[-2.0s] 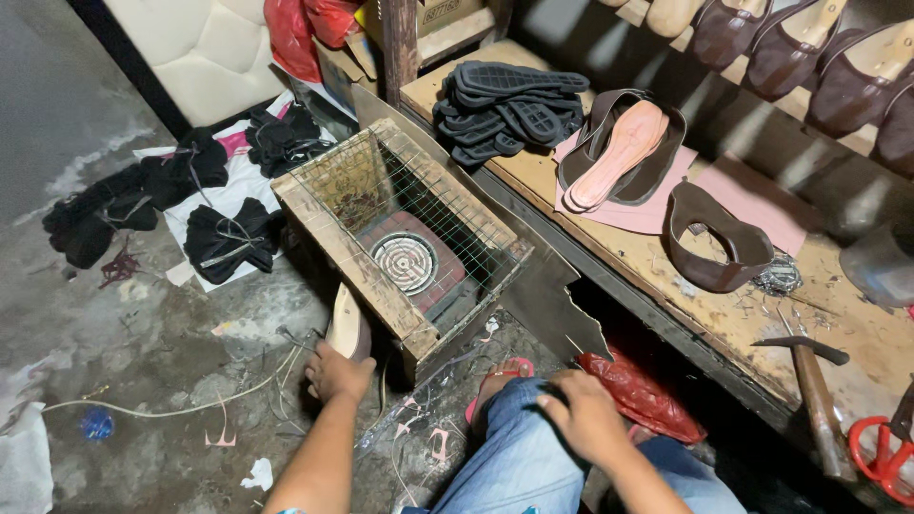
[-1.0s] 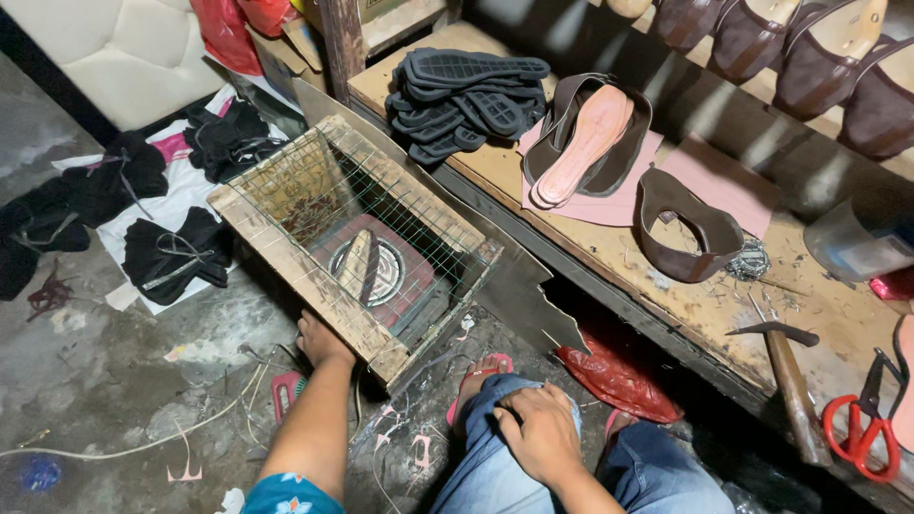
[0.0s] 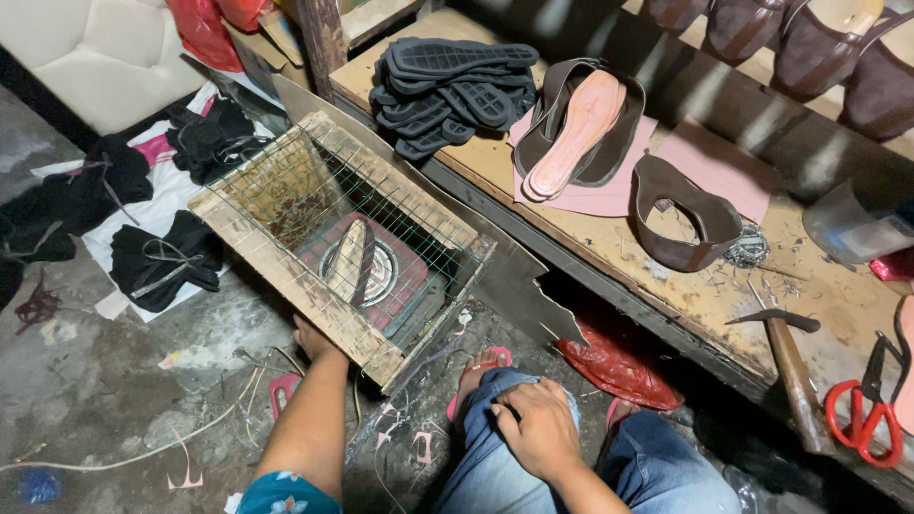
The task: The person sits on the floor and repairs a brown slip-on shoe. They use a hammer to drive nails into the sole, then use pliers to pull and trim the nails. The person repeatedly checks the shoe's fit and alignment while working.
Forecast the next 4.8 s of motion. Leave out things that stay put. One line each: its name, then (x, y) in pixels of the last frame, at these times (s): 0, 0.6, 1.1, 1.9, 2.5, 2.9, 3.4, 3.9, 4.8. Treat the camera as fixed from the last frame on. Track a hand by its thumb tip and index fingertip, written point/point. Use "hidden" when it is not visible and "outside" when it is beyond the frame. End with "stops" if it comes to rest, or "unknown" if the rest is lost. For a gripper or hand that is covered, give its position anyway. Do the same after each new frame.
brown slip-on shoe on wooden last: (353, 263) (301, 360) (472, 399) (650, 496) (641, 493) (649, 489) (648, 485) (644, 480) (637, 491)
metal pincer pliers: hidden hidden (636, 513) outside outside outside outside outside outside
left hand: (350, 288)/(313, 276) (350, 376)/(287, 370) (458, 487)/(443, 410) (638, 513)/(657, 454) outside/(664, 483) (648, 503)/(657, 468) outside/(647, 475) (660, 500)/(643, 471) outside/(676, 460)
right hand: (496, 410)/(503, 406) (502, 417)/(509, 411) (624, 513)/(636, 484) outside outside outside outside outside outside

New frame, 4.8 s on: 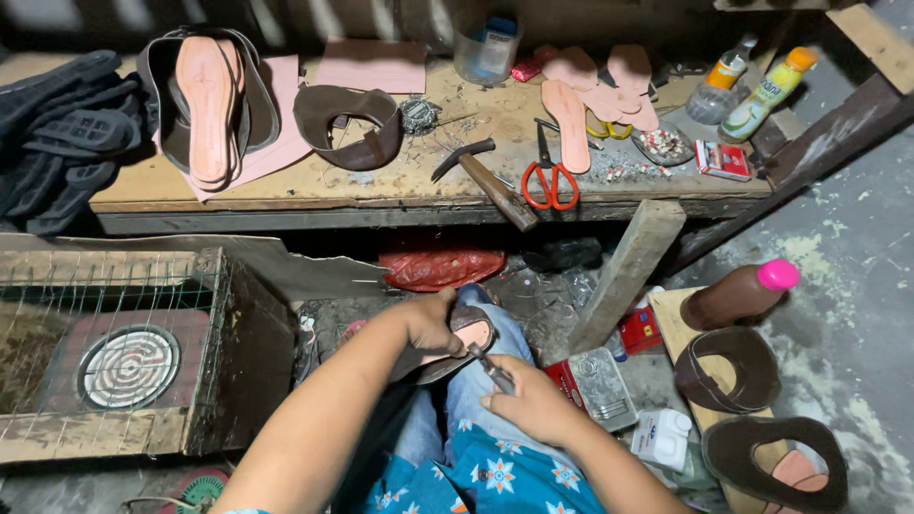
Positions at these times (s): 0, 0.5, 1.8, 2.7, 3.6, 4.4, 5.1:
brown slip-on shoe on wooden last: (443, 347) (422, 336) (421, 354) (422, 350) (438, 341) (448, 336) (452, 338)
metal pincer pliers: (496, 374) (464, 396) (418, 408) (450, 383) (460, 369) (474, 363) (503, 393)
left hand: (463, 360)/(459, 304) (396, 344)/(342, 315) (372, 397)/(377, 362) (404, 387)/(390, 339) (437, 362)/(416, 319) (454, 344)/(446, 304) (458, 354)/(447, 315)
right hand: (482, 401)/(481, 368) (465, 421)/(445, 383) (431, 430)/(439, 406) (487, 394)/(483, 378) (491, 381)/(488, 367) (499, 387)/(504, 369) (497, 396)/(478, 363)

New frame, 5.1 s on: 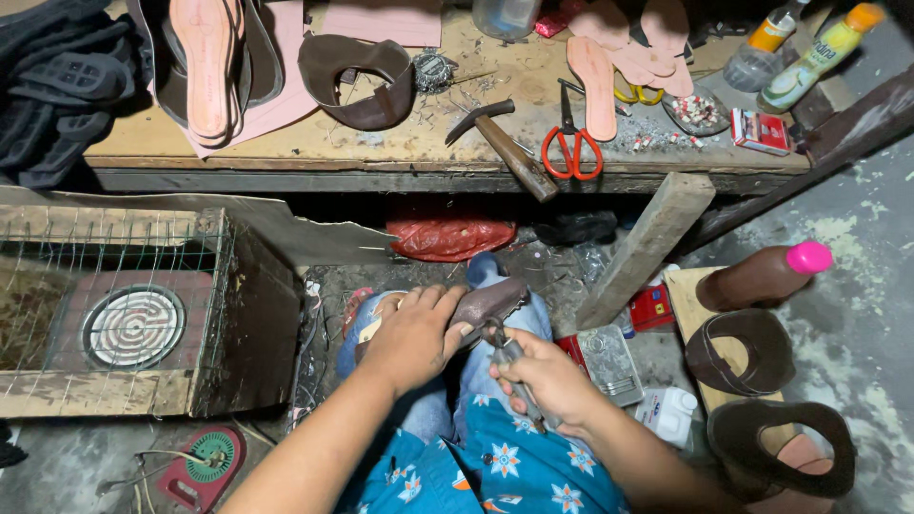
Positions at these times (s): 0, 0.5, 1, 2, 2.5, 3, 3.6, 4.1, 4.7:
brown slip-on shoe on wooden last: (463, 311) (460, 307) (457, 301) (454, 308) (466, 324) (443, 329) (449, 319) stops
metal pincer pliers: (514, 370) (497, 362) (499, 344) (519, 405) (548, 424) stops
wooden-handled hammer: (508, 151) (508, 151) (508, 151) (508, 151) (508, 151) (504, 140) (613, 340) (521, 328) (594, 328)
left hand: (468, 328)/(458, 287) (462, 327)/(452, 288) (465, 316)/(454, 283) (476, 323)/(449, 298) (470, 351)/(458, 294) (397, 354)/(368, 308) (397, 336)/(398, 311) stops
right hand: (507, 372)/(488, 337) (501, 366)/(476, 350) (499, 356)/(499, 313) (528, 437)/(515, 373) (532, 354)/(525, 345) (511, 173)/(529, 151) (560, 354)/(556, 342) (519, 356)/(529, 337) (542, 346)/(541, 342)

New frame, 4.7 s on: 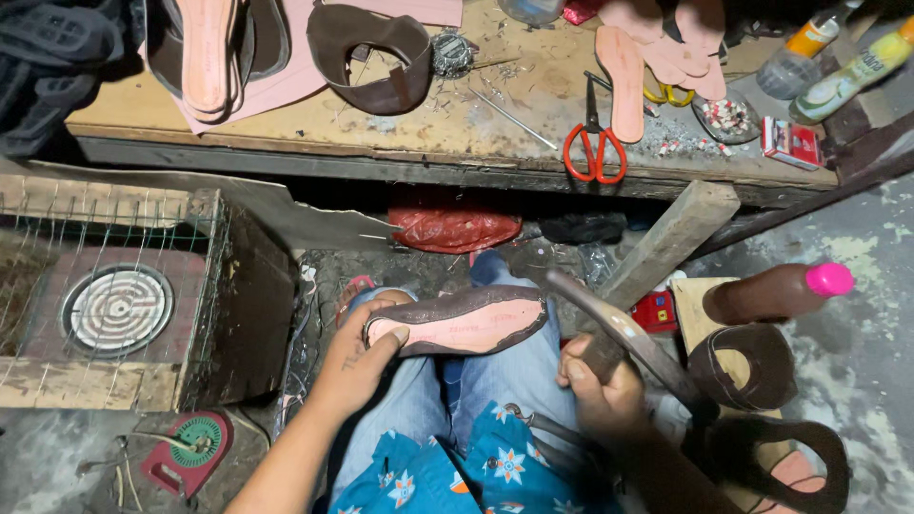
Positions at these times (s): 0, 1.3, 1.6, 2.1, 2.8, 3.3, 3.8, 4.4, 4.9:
brown slip-on shoe on wooden last: (457, 321) (392, 338) (402, 335) (410, 331) (423, 321) (415, 315) (412, 306) (408, 315) (410, 316)
metal pincer pliers: (553, 438) hidden hidden hidden (505, 386) (443, 372) (423, 351) (423, 368) (414, 367)
wooden-handled hammer: (611, 347) (520, 155) stops
left hand: (402, 336)/(401, 310) (372, 342)/(326, 314) (402, 338)/(394, 305) (408, 332)/(398, 315) (395, 368)/(382, 321) (385, 374)/(381, 341) (396, 362)/(374, 311) (389, 385)/(392, 318) (390, 372)/(390, 310)
right hand: (554, 361)/(552, 356) (433, 334)/(434, 314) (420, 335)/(422, 322) (430, 339)/(430, 321) (510, 399)/(498, 383) (447, 402)/(442, 382) (411, 351)/(423, 333) (434, 391)/(437, 358) (402, 372)/(408, 350)

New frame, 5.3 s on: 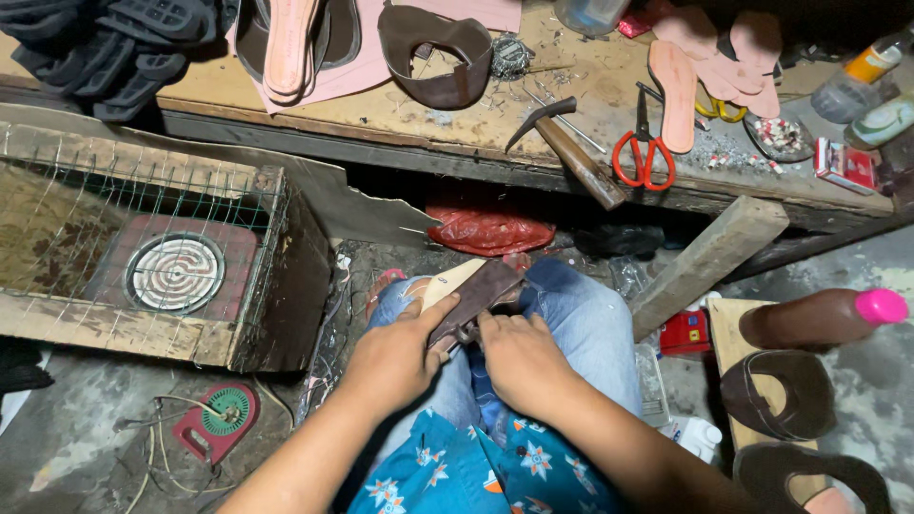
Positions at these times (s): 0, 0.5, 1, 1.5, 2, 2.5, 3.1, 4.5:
brown slip-on shoe on wooden last: (464, 300) (470, 299) (478, 307) (483, 302) (486, 304) stops
metal pincer pliers: (471, 336) (464, 343) (462, 346) (487, 345) (476, 336) (500, 335) (514, 323) (565, 436)
left hand: (443, 347)/(453, 291) (441, 351)/(456, 292) (443, 339)/(459, 297) (454, 347)/(467, 303) (458, 321)/(462, 296) (459, 328)/(475, 295) (473, 319)/(480, 288) (463, 356)/(454, 282)
right hand: (496, 350)/(486, 312) (469, 354)/(471, 332) (484, 371)/(486, 357) (504, 375)/(502, 352) (499, 363)/(500, 349) (521, 353)/(522, 345) (535, 342)/(536, 332) (571, 196)/(600, 155)

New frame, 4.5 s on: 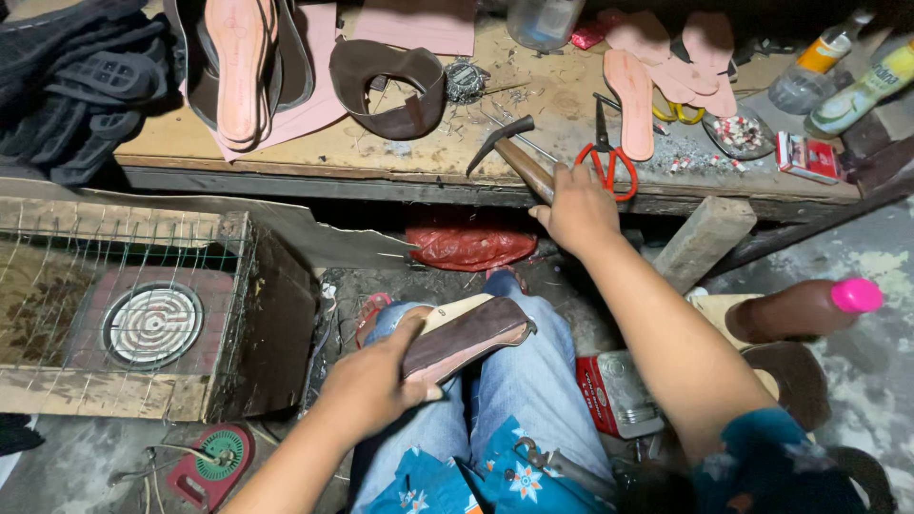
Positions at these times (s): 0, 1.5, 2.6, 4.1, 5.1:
brown slip-on shoe on wooden last: (460, 337) (451, 355) (451, 339) (441, 332) (433, 329)
wooden-handled hammer: (527, 167) (487, 357) (466, 356) (485, 325) (542, 178)
left hand: (435, 390)/(422, 315) (417, 385)/(419, 352) (413, 381)/(408, 330) (406, 379)/(399, 339) (364, 382)/(407, 350)
right hand: (535, 214)/(560, 171) (498, 396)/(514, 376) (489, 398)/(480, 344) (504, 366)/(500, 314) (525, 203)/(497, 217)

